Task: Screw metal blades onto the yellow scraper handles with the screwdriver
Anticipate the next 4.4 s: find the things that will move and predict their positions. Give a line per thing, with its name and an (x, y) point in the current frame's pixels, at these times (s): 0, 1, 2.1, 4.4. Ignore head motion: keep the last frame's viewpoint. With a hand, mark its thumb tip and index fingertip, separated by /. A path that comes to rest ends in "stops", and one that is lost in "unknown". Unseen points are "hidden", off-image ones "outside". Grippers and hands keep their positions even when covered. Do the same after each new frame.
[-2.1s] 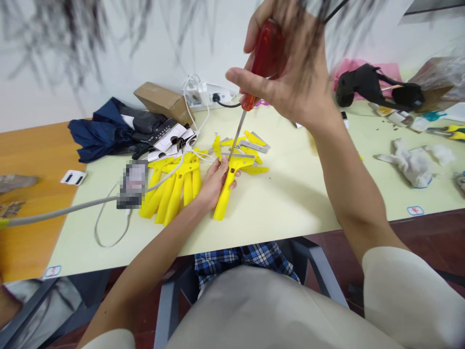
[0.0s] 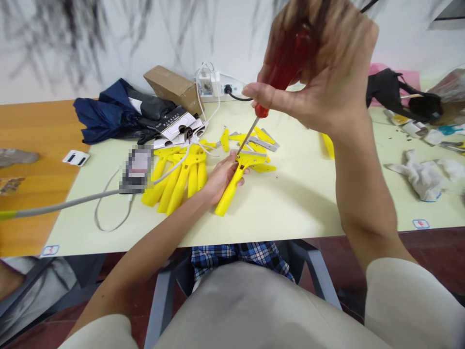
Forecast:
left hand: (238, 147)/(244, 157) (240, 147)/(245, 158) (245, 153)/(240, 160) (242, 154)/(228, 155)

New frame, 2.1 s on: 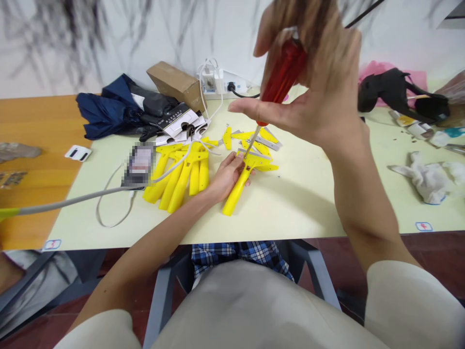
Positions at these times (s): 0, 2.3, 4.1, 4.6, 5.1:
red-handled screwdriver: hidden hidden hidden (362, 41) (283, 98)
yellow scraper with metal blade: (241, 180) (236, 172) (220, 139) (253, 189) (246, 186)
left hand: (248, 151)/(242, 159) (245, 152)/(230, 153) (230, 108)/(207, 113) (269, 173)/(257, 168) (261, 169)/(252, 167)

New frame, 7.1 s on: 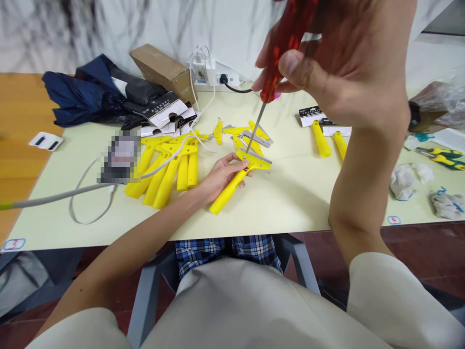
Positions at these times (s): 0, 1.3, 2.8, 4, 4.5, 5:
red-handled screwdriver: (270, 87) (260, 100) (264, 134) (251, 134) (265, 124) (236, 135)
left hand: (252, 162)/(241, 162) (251, 163)/(241, 163) (249, 161)/(236, 159) stops
right hand: (285, 53)/(291, 14) (251, 104)/(234, 51) (257, 143)/(279, 114) (229, 145)/(243, 125) (253, 125)/(266, 107) (224, 162)/(224, 133)

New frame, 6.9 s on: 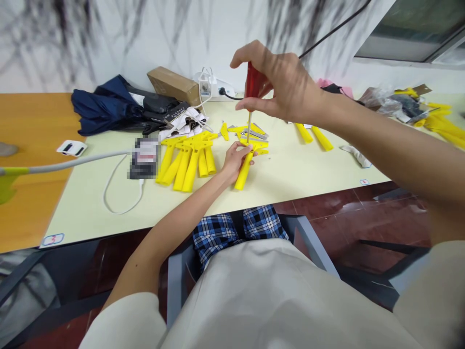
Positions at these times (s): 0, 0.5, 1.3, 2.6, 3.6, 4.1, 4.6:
red-handled screwdriver: (251, 99) (250, 93) (246, 94) (249, 95) (282, 89) (284, 94) (278, 102)
yellow scraper with metal blade: (246, 165) (243, 162) (238, 159) stops
left hand: (255, 145)/(244, 147) (250, 142)/(239, 145) (245, 139)/(238, 143) (246, 140)/(234, 142) (246, 137)/(233, 139) stops
right hand: (243, 112)/(229, 75) (245, 110)/(230, 66) (243, 108)/(232, 75) (243, 113)/(239, 77) (270, 97)/(287, 43) (271, 104)/(288, 58) (264, 114)/(284, 87)

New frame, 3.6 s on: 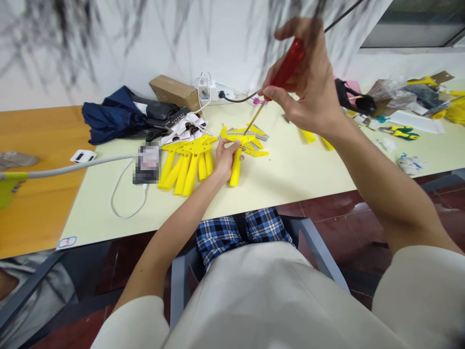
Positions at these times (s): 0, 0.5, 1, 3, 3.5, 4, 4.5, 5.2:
red-handled screwdriver: (271, 93) (274, 97) (269, 105) (300, 138) stops
yellow scraper with metal blade: (237, 160) (237, 160) (235, 161) (232, 179) (233, 178) (233, 178) (232, 179) (275, 127)
black and white packaging card: (178, 121) (178, 121) (178, 121) (178, 121) (183, 118) (164, 112) (214, 189) (252, 152)
left hand: (244, 140)/(231, 142) (243, 140)/(230, 142) (241, 141)/(229, 143) (237, 159)/(235, 156) (192, 126)/(177, 111) (173, 123)/(159, 102) (216, 197)/(212, 183) (245, 159)/(256, 146)
right hand: (260, 101)/(273, 46) (262, 108)/(277, 60) (257, 117)/(276, 89) unknown

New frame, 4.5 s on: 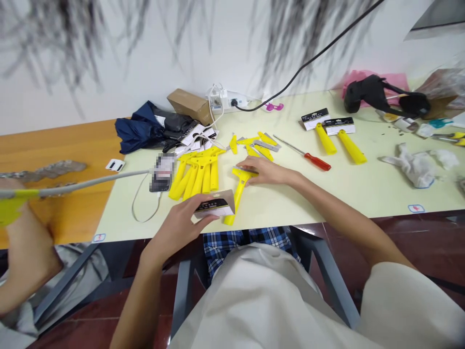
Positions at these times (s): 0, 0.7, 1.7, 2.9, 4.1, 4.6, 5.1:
yellow scraper with metal blade: (239, 190) (287, 138) (260, 163) (251, 166) (266, 171) (269, 169) (327, 127)
black and white packaging card: (216, 206) (258, 166) (257, 178) (258, 149) (264, 147) (264, 141) (318, 110)
left hand: (216, 214)/(214, 199) (251, 173)/(263, 160) (253, 180)/(262, 157) (249, 162)/(235, 136) (266, 180)/(263, 172) (268, 190)/(268, 175) (252, 167)/(247, 164)
right hand: (245, 186)/(237, 170) (315, 104)/(311, 115) (267, 137)/(274, 143) (263, 150)/(266, 136) (269, 138)/(274, 138) (273, 131)/(277, 136) (326, 95)/(329, 96)

